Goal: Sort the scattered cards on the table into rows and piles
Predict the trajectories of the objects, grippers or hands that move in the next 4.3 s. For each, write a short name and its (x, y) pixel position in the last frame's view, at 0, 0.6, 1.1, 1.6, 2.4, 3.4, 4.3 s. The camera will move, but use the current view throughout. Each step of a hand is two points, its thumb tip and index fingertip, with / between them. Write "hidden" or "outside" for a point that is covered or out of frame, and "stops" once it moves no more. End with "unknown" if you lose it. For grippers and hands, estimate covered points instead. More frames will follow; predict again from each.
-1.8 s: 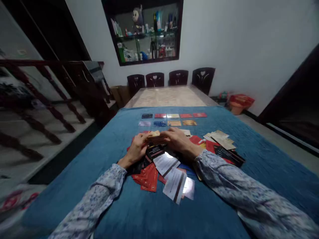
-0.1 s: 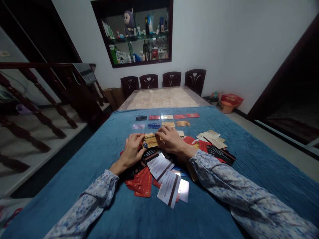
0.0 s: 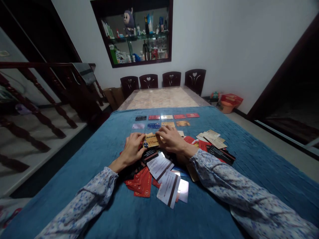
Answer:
yellow-orange printed card: (151, 140) (160, 132) (165, 125) (167, 122) (167, 123) (168, 123) (170, 122)
pale gold card: hidden hidden (168, 134) (168, 134) (168, 134) (168, 134) (175, 133)
left hand: (144, 147)/(148, 136) (154, 139)/(156, 132) (160, 131)/(161, 127) (163, 128)/(163, 125) (163, 129)/(162, 127) (162, 128)/(163, 127) (171, 134)/(170, 137)
right hand: (159, 144)/(155, 135) (167, 138)/(167, 133) (173, 129)/(173, 127) (174, 127)/(173, 124) (174, 127)/(174, 126) (172, 126)/(172, 124) (180, 138)/(179, 136)

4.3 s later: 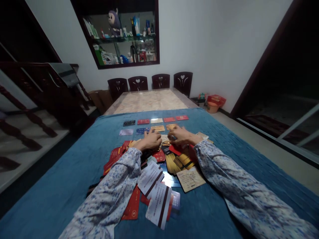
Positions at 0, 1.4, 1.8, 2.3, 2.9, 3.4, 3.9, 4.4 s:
pale gold card: (164, 138) (166, 136) (167, 135) (166, 132) (166, 133) (164, 135) (162, 134) (162, 133)
left hand: (161, 139)/(160, 143) (159, 136)/(163, 138) (158, 135)/(161, 136) (157, 135)/(161, 136) (159, 133)/(164, 129) (158, 135)/(160, 135) (154, 136)/(159, 131) (155, 136)/(158, 131)
right hand: (171, 143)/(170, 141) (172, 134)/(172, 136) (174, 135)/(172, 136) (171, 130)/(170, 131) (165, 131)/(166, 130) (168, 133)/(165, 132) (170, 135)/(167, 130) (170, 134)/(166, 128)

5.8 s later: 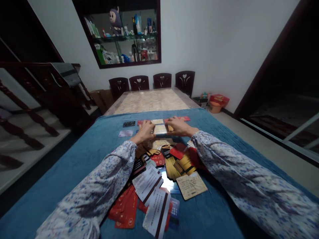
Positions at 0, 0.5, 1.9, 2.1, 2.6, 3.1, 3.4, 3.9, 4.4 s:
pale gold card: (160, 129) (158, 123) stops
left hand: (154, 136)/(155, 131) (152, 129)/(153, 126) (150, 126)/(151, 126) (151, 126)/(152, 126) (152, 124)/(153, 124) (145, 123)/(147, 122) (139, 126)/(142, 128) (125, 139)/(128, 141) (111, 160)/(113, 162)
right hand: (167, 134)/(167, 130) (164, 128)/(164, 125) (164, 123)/(163, 124) (163, 123)/(162, 123) (162, 123)/(162, 123) (159, 120)/(158, 120) (153, 121)/(152, 123) (140, 132)/(139, 134) (125, 155)/(123, 153)

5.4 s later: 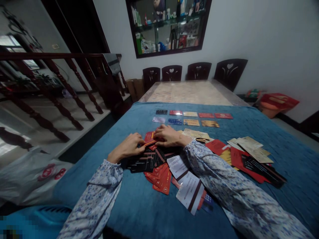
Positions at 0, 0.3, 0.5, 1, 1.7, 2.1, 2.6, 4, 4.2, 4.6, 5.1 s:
red printed card: (150, 142) (149, 139) (149, 138) (148, 136) (147, 134) (149, 133) (150, 132) (163, 123) (166, 120) (172, 117) (174, 112)
left hand: (145, 146)/(143, 150) (142, 139)/(144, 144) (142, 138)/(145, 141) (141, 138)/(147, 135) (142, 138)/(144, 131) (142, 136)/(144, 131) (144, 139)/(146, 127) (155, 128)/(159, 122) (159, 125)/(162, 120) (165, 121)/(168, 116) (168, 117)/(170, 113)
right hand: (155, 145)/(154, 141) (156, 138)/(155, 139) (157, 136)/(155, 138) (157, 134)/(153, 131) (158, 134)/(152, 130) (157, 134)/(153, 128) (157, 134)/(155, 126) (168, 128)/(168, 123) (171, 126)/(172, 120) (177, 121)/(178, 117) (179, 117)/(180, 114)

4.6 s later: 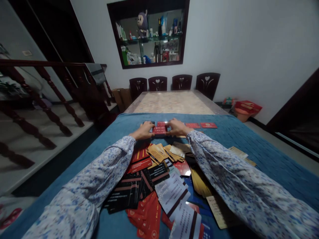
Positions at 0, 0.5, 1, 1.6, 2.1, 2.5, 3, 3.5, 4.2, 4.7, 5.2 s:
red printed card: (159, 131) (162, 125) (163, 123) (163, 123) (163, 124) stops
left hand: (153, 135)/(156, 129) (156, 129)/(158, 125) (157, 127)/(159, 125) (157, 127)/(159, 126) (156, 128)/(158, 126) (155, 127)/(158, 127) (155, 126)/(157, 124) (148, 131)/(150, 132) (128, 151)/(132, 151) (115, 174)/(121, 172) (116, 183)/(119, 178)
right hand: (165, 134)/(166, 130) (168, 130)/(168, 126) (168, 128)/(168, 124) (168, 127)/(168, 125) (168, 128)/(168, 126) (168, 128)/(168, 126) (166, 126)/(167, 122) (161, 126)/(160, 128) (143, 148)/(143, 150) (133, 177)/(131, 174) (129, 198)/(125, 185)

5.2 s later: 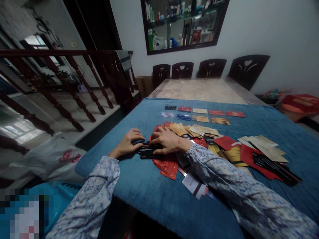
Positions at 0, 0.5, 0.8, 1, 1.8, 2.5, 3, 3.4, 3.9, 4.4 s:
black card with stripe: (147, 145) (148, 144) (147, 143) (148, 143) (149, 136) (153, 130) (153, 129) (151, 127) (148, 125) (146, 126)
left hand: (143, 144)/(145, 141) (143, 149)/(146, 142) (142, 148)/(145, 144) (141, 147)/(145, 144) (140, 136)/(143, 136) (145, 132)/(147, 128) (149, 128)/(149, 129) (145, 128)/(144, 128) (141, 126)/(141, 125) (139, 129)/(141, 122)
right hand: (153, 154)/(149, 147) (155, 147)/(151, 142) (156, 146)/(152, 142) (156, 145)/(151, 142) (155, 136)/(156, 138) (156, 127)/(153, 127) (158, 128)/(156, 127) (159, 131)/(157, 130) (156, 125)/(154, 126) (153, 125)/(150, 122)

